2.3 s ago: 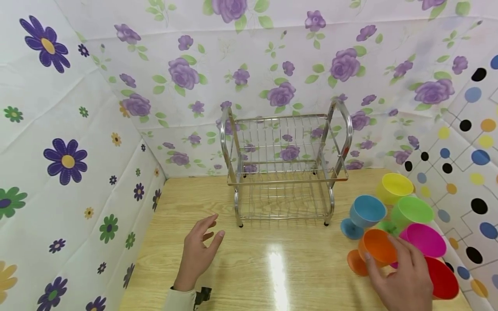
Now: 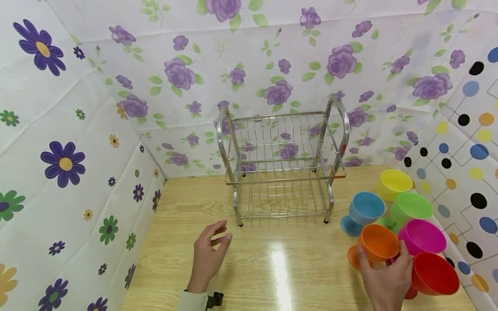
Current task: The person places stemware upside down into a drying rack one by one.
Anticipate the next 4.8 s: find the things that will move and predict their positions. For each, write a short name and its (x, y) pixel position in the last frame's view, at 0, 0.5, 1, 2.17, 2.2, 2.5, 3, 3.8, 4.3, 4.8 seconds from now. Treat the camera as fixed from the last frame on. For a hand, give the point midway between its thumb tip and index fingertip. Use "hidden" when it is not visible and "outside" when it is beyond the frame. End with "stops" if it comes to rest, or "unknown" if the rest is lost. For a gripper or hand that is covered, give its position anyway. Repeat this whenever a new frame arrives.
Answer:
orange plastic goblet: (374, 246) (374, 245) (367, 242) (320, 241) (318, 241) (306, 247) (295, 256) (293, 262) (292, 252) (289, 241)
left hand: (228, 225) (227, 226) (229, 228) (255, 236) (257, 236) (267, 241) (275, 246) (279, 250) (275, 243) (265, 236)
right hand: (375, 240) (374, 238) (366, 234) (312, 236) (310, 237) (297, 243) (283, 253) (278, 257) (281, 253) (297, 247)

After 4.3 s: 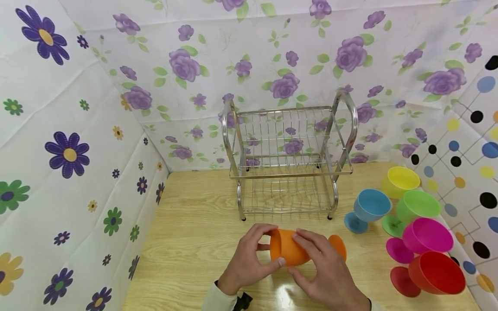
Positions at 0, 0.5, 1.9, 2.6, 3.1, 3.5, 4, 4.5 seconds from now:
orange plastic goblet: (296, 249) (293, 237) (297, 230) (304, 235) (304, 233) (300, 231) (299, 217) (293, 194)
left hand: (279, 239) (269, 232) (267, 230) (273, 234) (273, 232) (268, 231) (256, 224) (248, 216)
right hand: (285, 249) (301, 243) (303, 237) (305, 232) (304, 231) (303, 228) (303, 215) (298, 190)

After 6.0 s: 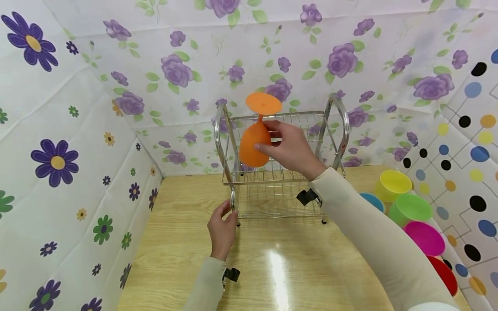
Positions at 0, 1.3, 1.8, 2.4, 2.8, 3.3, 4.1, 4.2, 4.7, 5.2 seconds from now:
orange plastic goblet: (257, 139) (247, 150) stops
right hand: (254, 136) (244, 148) (252, 146) (277, 157) (296, 168) (341, 186) (417, 234) (422, 239) (443, 259) (443, 265)

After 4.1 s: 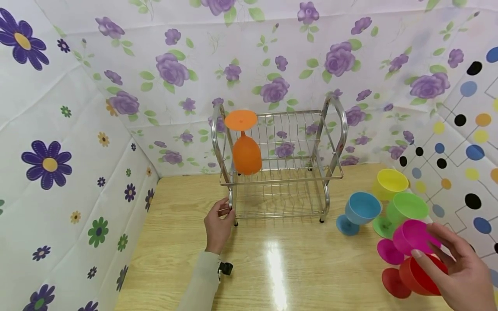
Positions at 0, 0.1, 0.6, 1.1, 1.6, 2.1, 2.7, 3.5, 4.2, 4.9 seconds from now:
red plastic goblet: (416, 276) (416, 276) (416, 276) (416, 276) (416, 276) (427, 282) (429, 278) (388, 249) (348, 234) (328, 236)
left hand: (230, 202) (230, 202) (230, 203) (230, 202) (230, 202) (230, 203) (230, 204) (229, 206) (231, 211) (245, 216)
right hand: (414, 232) (418, 237) (439, 257) (439, 263) (429, 267) (428, 270) (433, 266) (379, 238) (336, 231) (317, 234)

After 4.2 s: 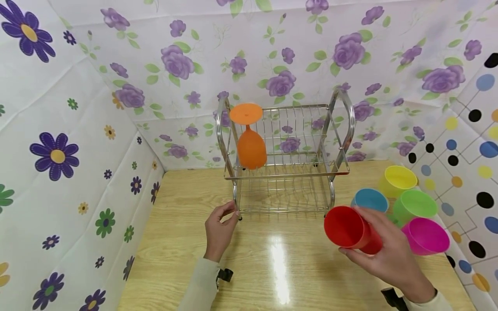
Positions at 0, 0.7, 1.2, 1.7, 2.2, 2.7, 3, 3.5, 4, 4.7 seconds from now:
red plastic goblet: (355, 232) (334, 232) (317, 232) (306, 233) (300, 237) (300, 239) (300, 238) (300, 227) (299, 221) (300, 218)
left hand: (235, 206) (249, 211) (263, 217) (275, 222) (282, 225) (288, 227) (286, 226) (280, 222) (275, 218) (274, 218)
right hand: (341, 228) (322, 230) (303, 229) (292, 230) (285, 234) (285, 236) (285, 235) (293, 229) (307, 224) (315, 219)

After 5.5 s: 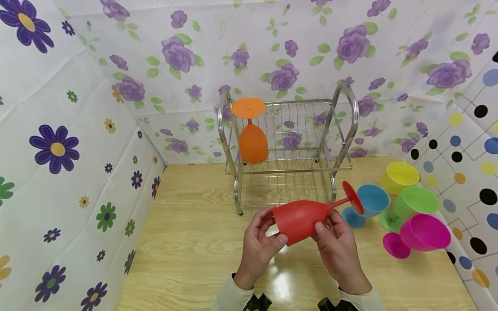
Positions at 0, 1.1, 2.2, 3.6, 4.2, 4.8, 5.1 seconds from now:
red plastic goblet: (307, 217) (310, 203) (315, 165) (304, 130) (293, 137) stops
left hand: (277, 218) (265, 211) (240, 199) (234, 190) stops
right hand: (311, 211) (314, 199) (318, 162) (302, 125) (288, 133) stops

